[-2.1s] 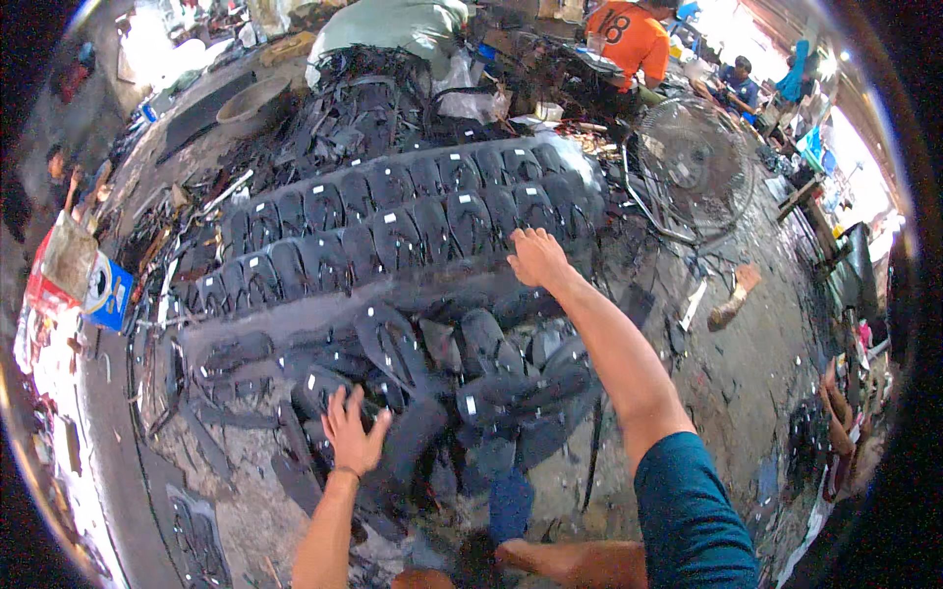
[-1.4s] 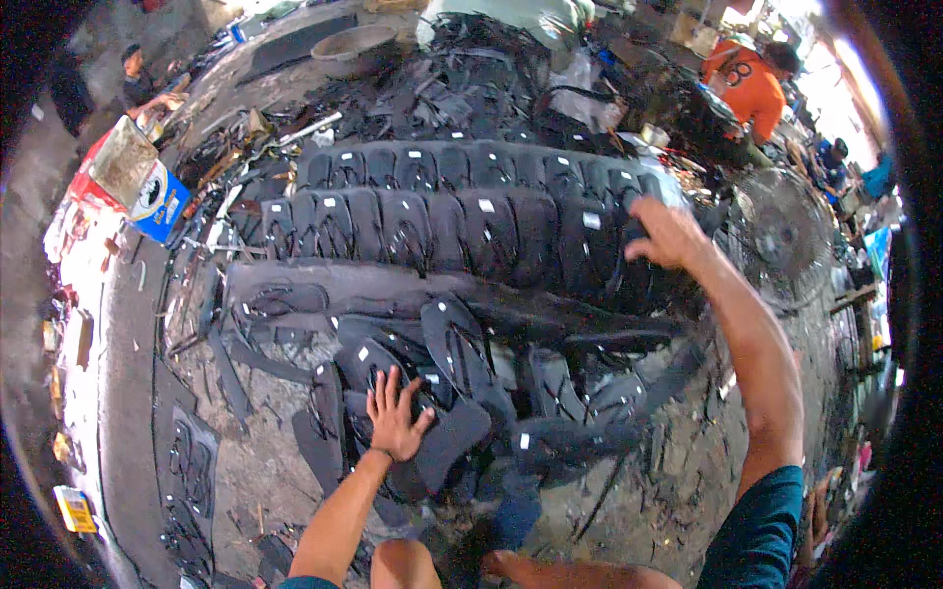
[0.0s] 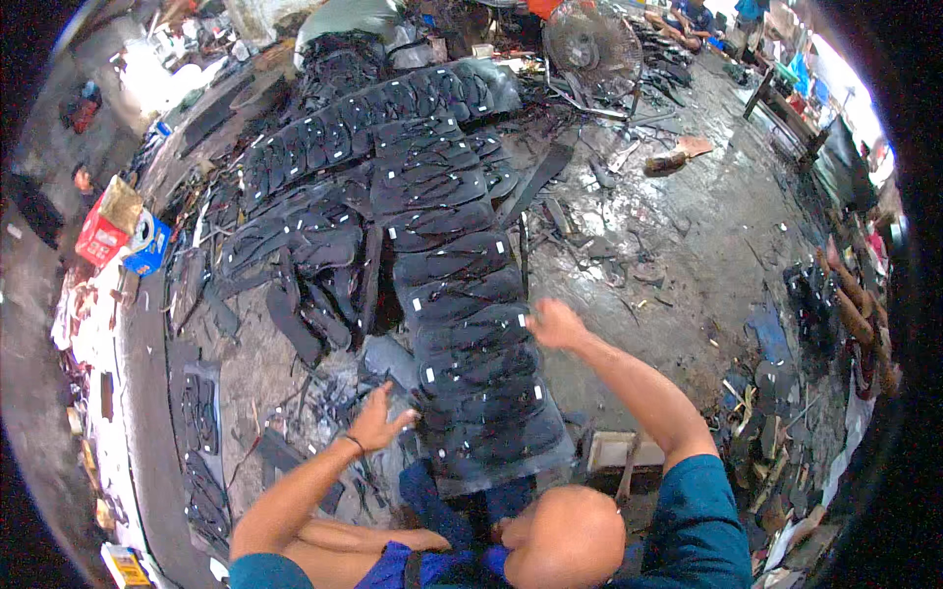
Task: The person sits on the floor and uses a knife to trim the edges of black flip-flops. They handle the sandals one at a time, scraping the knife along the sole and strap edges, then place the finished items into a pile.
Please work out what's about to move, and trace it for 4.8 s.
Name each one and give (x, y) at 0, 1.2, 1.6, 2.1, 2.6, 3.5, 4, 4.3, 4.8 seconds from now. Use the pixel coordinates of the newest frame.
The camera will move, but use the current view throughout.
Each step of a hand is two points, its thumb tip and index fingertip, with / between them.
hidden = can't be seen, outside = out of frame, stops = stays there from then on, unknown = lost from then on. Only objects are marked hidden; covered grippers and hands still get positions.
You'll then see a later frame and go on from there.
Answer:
long black rubber sheet with flip-flops: (460, 287) (459, 282) (454, 282) (461, 272) (458, 280) (455, 273) (461, 288) (462, 314) (481, 332)
left hand: (411, 414)/(389, 384) (458, 407)/(426, 383) (455, 404)/(424, 379) (467, 468)/(464, 437) (444, 462)/(439, 441) (434, 401)/(426, 400) (416, 352)/(405, 370) (416, 384)/(412, 389) (448, 451)/(435, 434)
right hand: (524, 319)/(540, 313) (498, 230)/(508, 233) (510, 282)/(524, 269) (550, 425)/(569, 405) (528, 433)/(533, 406) (490, 350)/(512, 327) (511, 406)/(522, 379) (527, 402)/(536, 393) (554, 360)/(559, 363)

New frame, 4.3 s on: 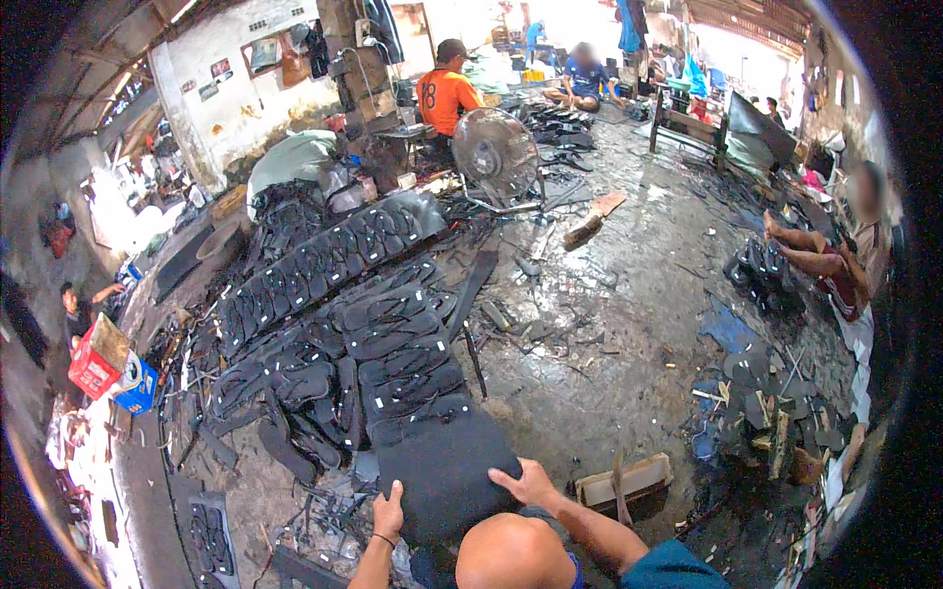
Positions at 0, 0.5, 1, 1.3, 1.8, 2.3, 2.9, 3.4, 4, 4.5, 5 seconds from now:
long black rubber sheet with flip-flops: (424, 420) (445, 431) (464, 419) (450, 436) (451, 409) (474, 411) (450, 408) (446, 397) (444, 390) stops
left hand: (397, 483)/(397, 489) (440, 531)/(426, 522) (425, 487)/(408, 480) (468, 539)/(445, 530) (443, 489)/(429, 495) (460, 511)/(447, 510) (459, 521)/(442, 522) (432, 496)/(427, 504) (434, 499)/(426, 499) (429, 489)/(422, 491) (430, 488)/(419, 490)
right hand: (493, 473)/(503, 466) (511, 435)/(521, 437) (525, 457)/(538, 452) (529, 452)/(549, 452) (527, 458)/(531, 449) (548, 457)/(564, 446) (517, 446)/(537, 442) (506, 457)/(517, 452) (497, 443)/(517, 447) (495, 435)/(519, 448) (495, 434)/(520, 446)

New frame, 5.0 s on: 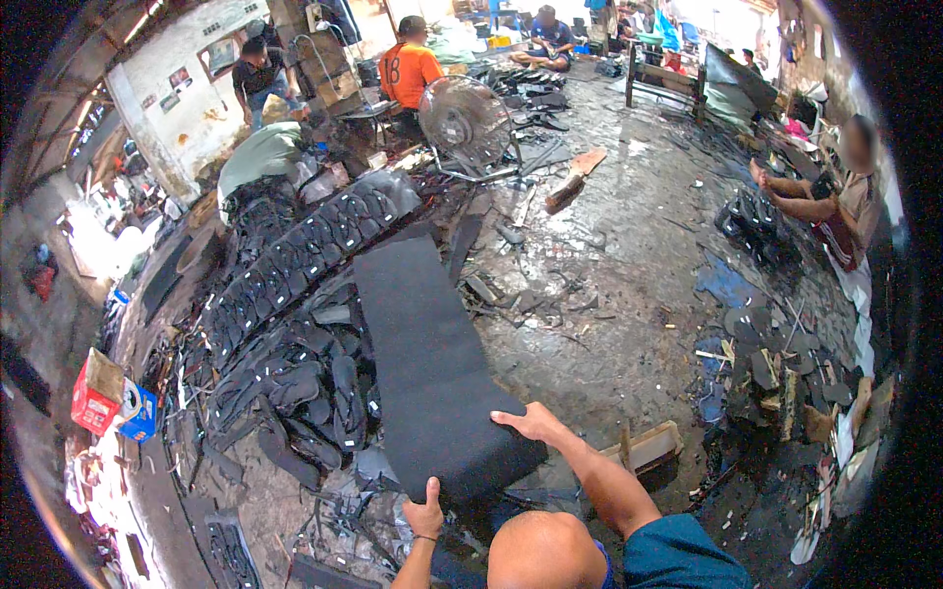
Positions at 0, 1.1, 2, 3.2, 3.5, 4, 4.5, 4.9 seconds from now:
long black rubber sheet with flip-flops: (432, 375) (493, 358) (500, 324) (510, 343) (495, 354) (498, 356) (513, 374) (515, 448)
long knife with orange handle: (625, 449) (625, 449) (625, 449) (616, 474) (659, 460) (641, 465) (677, 511) (620, 580)
left hand: (435, 481)/(425, 483) (446, 464)/(471, 465) (389, 453)/(391, 445) (420, 435)/(389, 435) (452, 453)/(457, 458) (439, 448)/(453, 457) (461, 419)/(476, 421) (420, 524)/(449, 516)
right hand: (495, 417)/(523, 425) (521, 372)/(520, 340) (664, 289)/(656, 270) (632, 505)/(630, 511) (677, 484)/(686, 470) (644, 502)/(653, 480) (672, 507)/(671, 494) (615, 557)/(609, 540)

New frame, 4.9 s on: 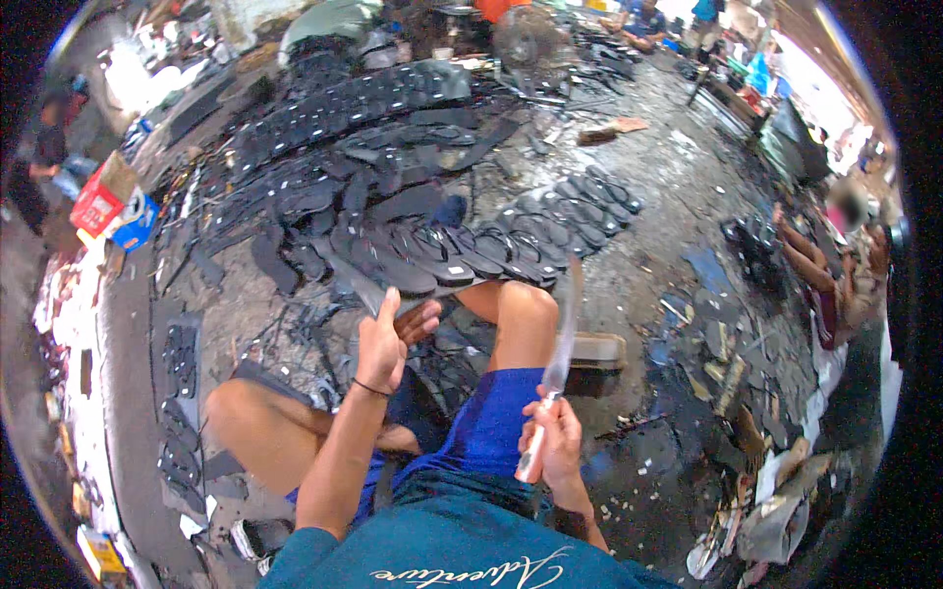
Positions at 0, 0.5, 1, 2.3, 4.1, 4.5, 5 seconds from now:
long black rubber sheet with flip-flops: (494, 247) (461, 258) (450, 259) (487, 250) (480, 257) stops
long knife with orange handle: (557, 368) (396, 355) hidden (431, 224) hidden (314, 261) (305, 244)
black flip-flop: hidden hidden hidden (388, 308) (363, 336) (324, 353) (329, 374)
gray rubber offcut strip: hidden hidden (350, 337) (265, 329) stops
left hand: (391, 289)/(415, 299) (359, 339)/(373, 364) (353, 351)/(367, 372) (412, 320)/(422, 322) (369, 343)/(381, 343) (337, 389)/(356, 380) (351, 401)/(357, 393)
right hand: (545, 407)/(543, 393) (428, 427)/(433, 414) (378, 379)/(378, 364) (441, 277)/(464, 260) (399, 356)/(398, 343) (345, 308)/(352, 313) (326, 311)/(328, 319)

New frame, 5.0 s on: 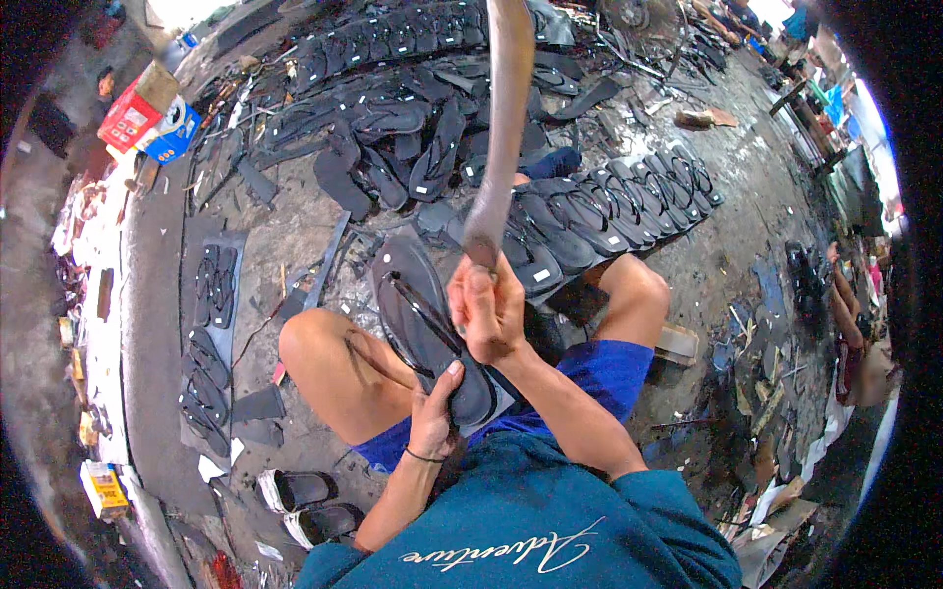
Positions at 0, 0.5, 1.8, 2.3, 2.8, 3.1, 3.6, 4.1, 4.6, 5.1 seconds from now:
long knife with orange handle: (497, 184) (469, 307) (535, 315) (493, 445) (650, 285) (603, 280) (539, 344) (529, 380) (469, 364) (461, 392)
black flip-flop: (427, 331) (436, 344) (390, 376) (405, 447) (313, 210) (477, 221) (434, 296) (436, 315) (421, 354) (405, 365)
left hand: (455, 368)/(456, 356) (345, 364)/(352, 333) (369, 338)/(352, 296) (407, 432)/(388, 371) (283, 325)/(289, 311) (463, 300)/(481, 289) (454, 312)/(462, 305) (451, 346)/(463, 334) (453, 403)/(456, 383) (408, 402)/(429, 393)
right hand: (477, 270)/(461, 276) (495, 421)/(497, 383) (518, 315)/(514, 294) (557, 464)/(555, 438) (647, 350)/(632, 328) (607, 363)/(607, 337) (575, 408)/(584, 383) (578, 431)/(585, 406) (534, 415)/(534, 393) (524, 437)/(527, 412)

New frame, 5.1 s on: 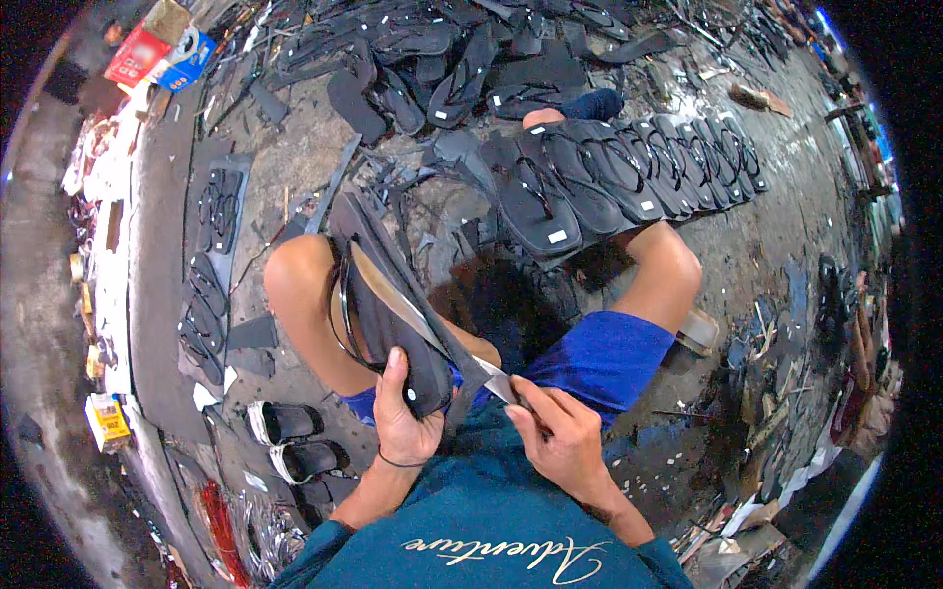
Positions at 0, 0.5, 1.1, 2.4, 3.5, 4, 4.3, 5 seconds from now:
long knife with orange handle: (449, 350) (399, 276) (380, 187) (370, 355) (490, 378) (426, 368) (410, 338) (487, 229)
black flip-flop: (390, 312) (384, 309) (417, 361) (424, 432) (403, 316) (386, 325) (391, 331) (367, 184)
thin rubber trimming: (466, 386) (467, 367) hidden (537, 374) stops
left hand: (388, 355)/(415, 346) (383, 362)/(414, 358) (426, 441)/(415, 356) (470, 406)/(467, 360) (423, 339)/(448, 336) (399, 367)/(424, 363) (390, 363)/(424, 368) (375, 226)/(403, 205)
right hand: (513, 412)/(521, 385) (457, 326)/(452, 292) (400, 269)/(408, 259) (494, 381)/(454, 323) (546, 440)/(554, 413) (489, 418)/(491, 394) (473, 391)/(475, 358) (484, 245)/(493, 225)

